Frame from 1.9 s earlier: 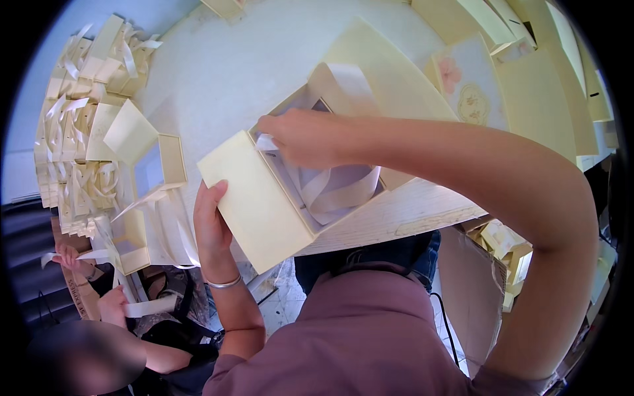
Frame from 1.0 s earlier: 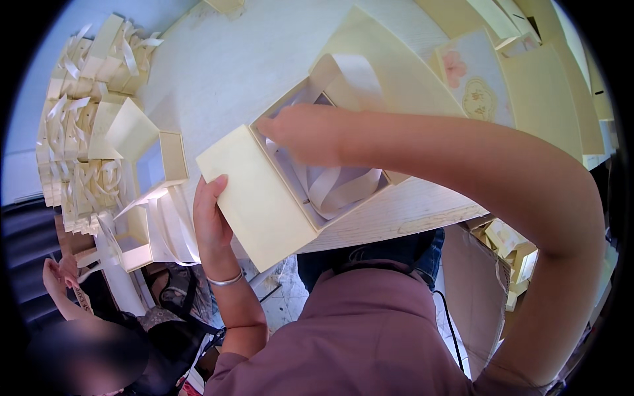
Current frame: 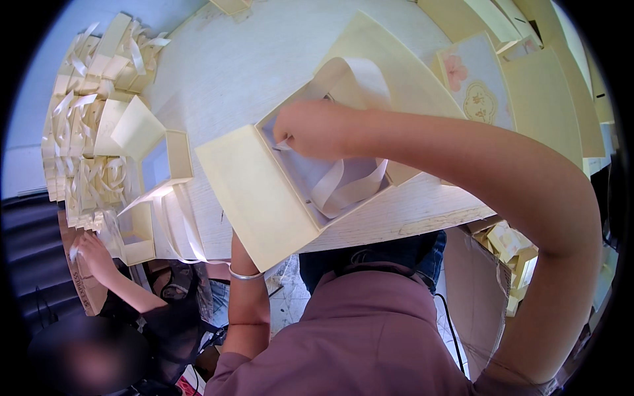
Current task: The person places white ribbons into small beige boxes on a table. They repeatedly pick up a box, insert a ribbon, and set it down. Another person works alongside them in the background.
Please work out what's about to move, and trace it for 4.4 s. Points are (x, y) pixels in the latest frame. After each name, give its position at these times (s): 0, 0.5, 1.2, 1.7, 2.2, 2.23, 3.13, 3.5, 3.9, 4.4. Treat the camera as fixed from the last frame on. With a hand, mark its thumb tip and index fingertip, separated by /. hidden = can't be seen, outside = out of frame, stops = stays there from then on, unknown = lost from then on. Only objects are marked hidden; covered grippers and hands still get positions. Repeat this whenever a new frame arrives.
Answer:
white satin ribbon: (337, 178) (341, 181) (342, 183) (332, 137) (334, 131) (332, 139) (310, 196) (316, 128) (332, 115) (330, 116)
left hand: (276, 151)/(274, 136) (291, 153)/(288, 137) (302, 153)/(300, 141) (210, 249)/(214, 253) (232, 260)/(232, 261) (230, 262)/(227, 260) (205, 148)/(202, 141) (226, 223)/(226, 218) (303, 224)/(299, 210) (303, 218)/(298, 202)
right hand: (299, 140)/(292, 143) (305, 142)/(309, 141) (309, 144)/(312, 146) (350, 8)/(355, 9) unknown

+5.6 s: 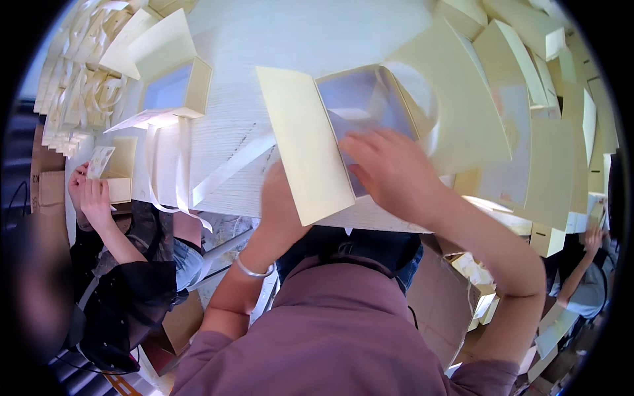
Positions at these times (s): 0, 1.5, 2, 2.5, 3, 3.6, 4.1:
beige gift box with floral lid: (362, 129) (195, 78) stops
white satin ribbon: (243, 158) (175, 160) stops
beige gift box with floral lid: outside outside outside (328, 101) (349, 140) (328, 127) (341, 116)
white satin ribbon: hidden hidden hidden hidden hidden (336, 124) (349, 123)
left hand: (320, 183)/(317, 166) (267, 195)/(258, 182) (266, 185)/(262, 178) (288, 168)/(261, 130) (317, 145)/(316, 101) (264, 145)/(276, 131) (279, 127)/(294, 122)
right hand: (359, 163)/(350, 156) outside outside (350, 43)/(369, 71) (390, 142)/(403, 115) (303, 30)/(306, 28) (364, 84)/(348, 72)

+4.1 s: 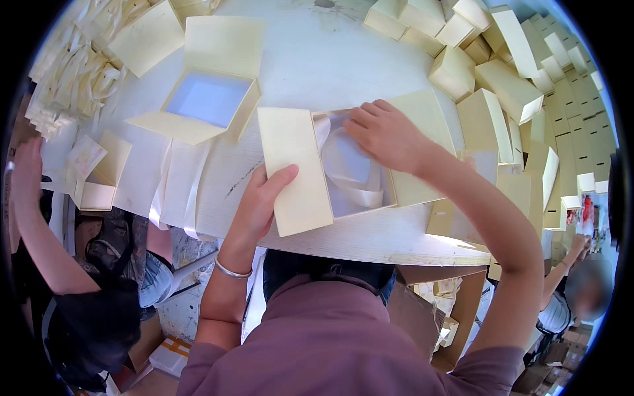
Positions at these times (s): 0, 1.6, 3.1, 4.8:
beige gift box with floral lid: (347, 163) (375, 160) (359, 162) (362, 161)
white satin ribbon: (349, 168) (488, 146) (382, 184) (396, 79)
left hand: (293, 166)/(301, 161) (306, 146)/(266, 96) (274, 160)/(284, 146) (242, 150)/(247, 145)
right hand: (363, 135)/(351, 122) (569, 90)/(539, 87) (336, 137)/(339, 144) unknown

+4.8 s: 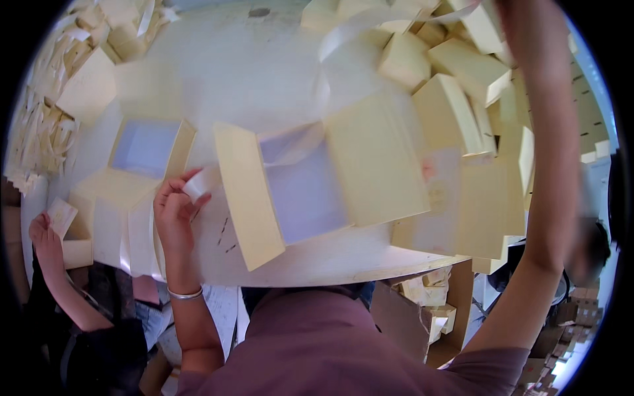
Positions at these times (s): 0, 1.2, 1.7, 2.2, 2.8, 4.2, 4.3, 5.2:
beige gift box with floral lid: (302, 183) (290, 184) (300, 176) (209, 128) (137, 115) stops
white satin ribbon: (325, 84) (309, 132) (191, 214) (155, 253) (132, 224) stops
beige gift box with floral lid: hidden hidden hidden hidden (388, 12) (289, 131) (287, 139) (278, 187)
left hand: (178, 200)/(182, 194) (267, 242)/(265, 223) (96, 242)/(103, 229) (126, 313)/(133, 315) unknown

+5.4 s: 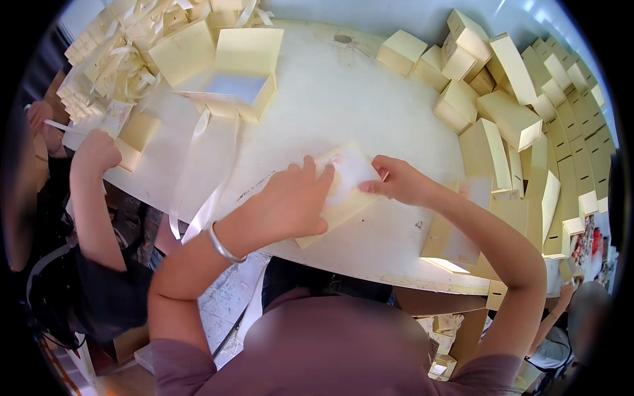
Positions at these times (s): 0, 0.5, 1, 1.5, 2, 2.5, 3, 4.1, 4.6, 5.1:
beige gift box with floral lid: (342, 190) (328, 186) (352, 189) (362, 189) (362, 189) (362, 189) (362, 189) (346, 196) (344, 185) (344, 185)
white satin ribbon: hidden hidden (355, 191) (358, 202) (408, 118) (512, 160) (380, 225) (367, 218) (425, 144) (417, 162)
left hand: (317, 216)/(326, 166) (314, 166)/(317, 161) (298, 177)/(308, 170) (330, 155)/(309, 106) (375, 130)/(374, 140) (403, 222)/(399, 217) (294, 150)/(293, 130) (304, 179)/(304, 170) (285, 152)/(298, 154) (248, 130)/(255, 130)
right hand: (360, 186)/(375, 181) (321, 160)/(333, 145) (421, 141)/(416, 127) (350, 173)/(353, 172) (454, 115)/(447, 116) (585, 130)/(579, 123) (370, 157)/(372, 166) (369, 158)/(345, 141) unknown

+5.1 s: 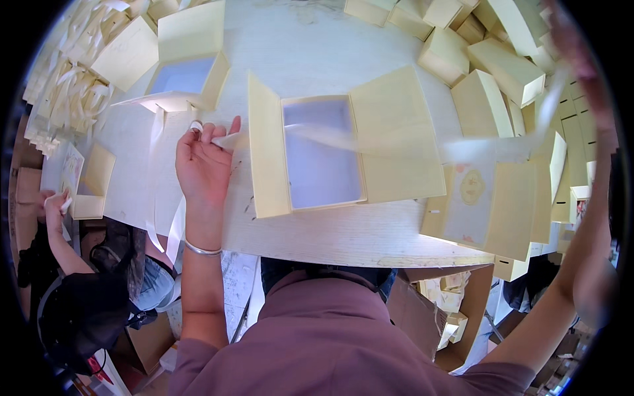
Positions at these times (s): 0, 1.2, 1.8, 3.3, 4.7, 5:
beige gift box with floral lid: (322, 151) (304, 154) (306, 131) (200, 63) stops
white satin ribbon: (396, 146) (319, 144) (295, 153) (184, 147) stops
beige gift box with floral lid: (369, 9) (369, 9) (369, 9) outside (259, 206) (247, 221)
open beige gift box with floral lid: (480, 206) (480, 206) (480, 206) (480, 206) (440, 195) (375, 124)
left hand: (191, 132)/(198, 130) (275, 210)/(271, 190) (175, 169)/(181, 165) (270, 233)/(263, 221) (237, 200)/(244, 156) (201, 225)/(201, 184)

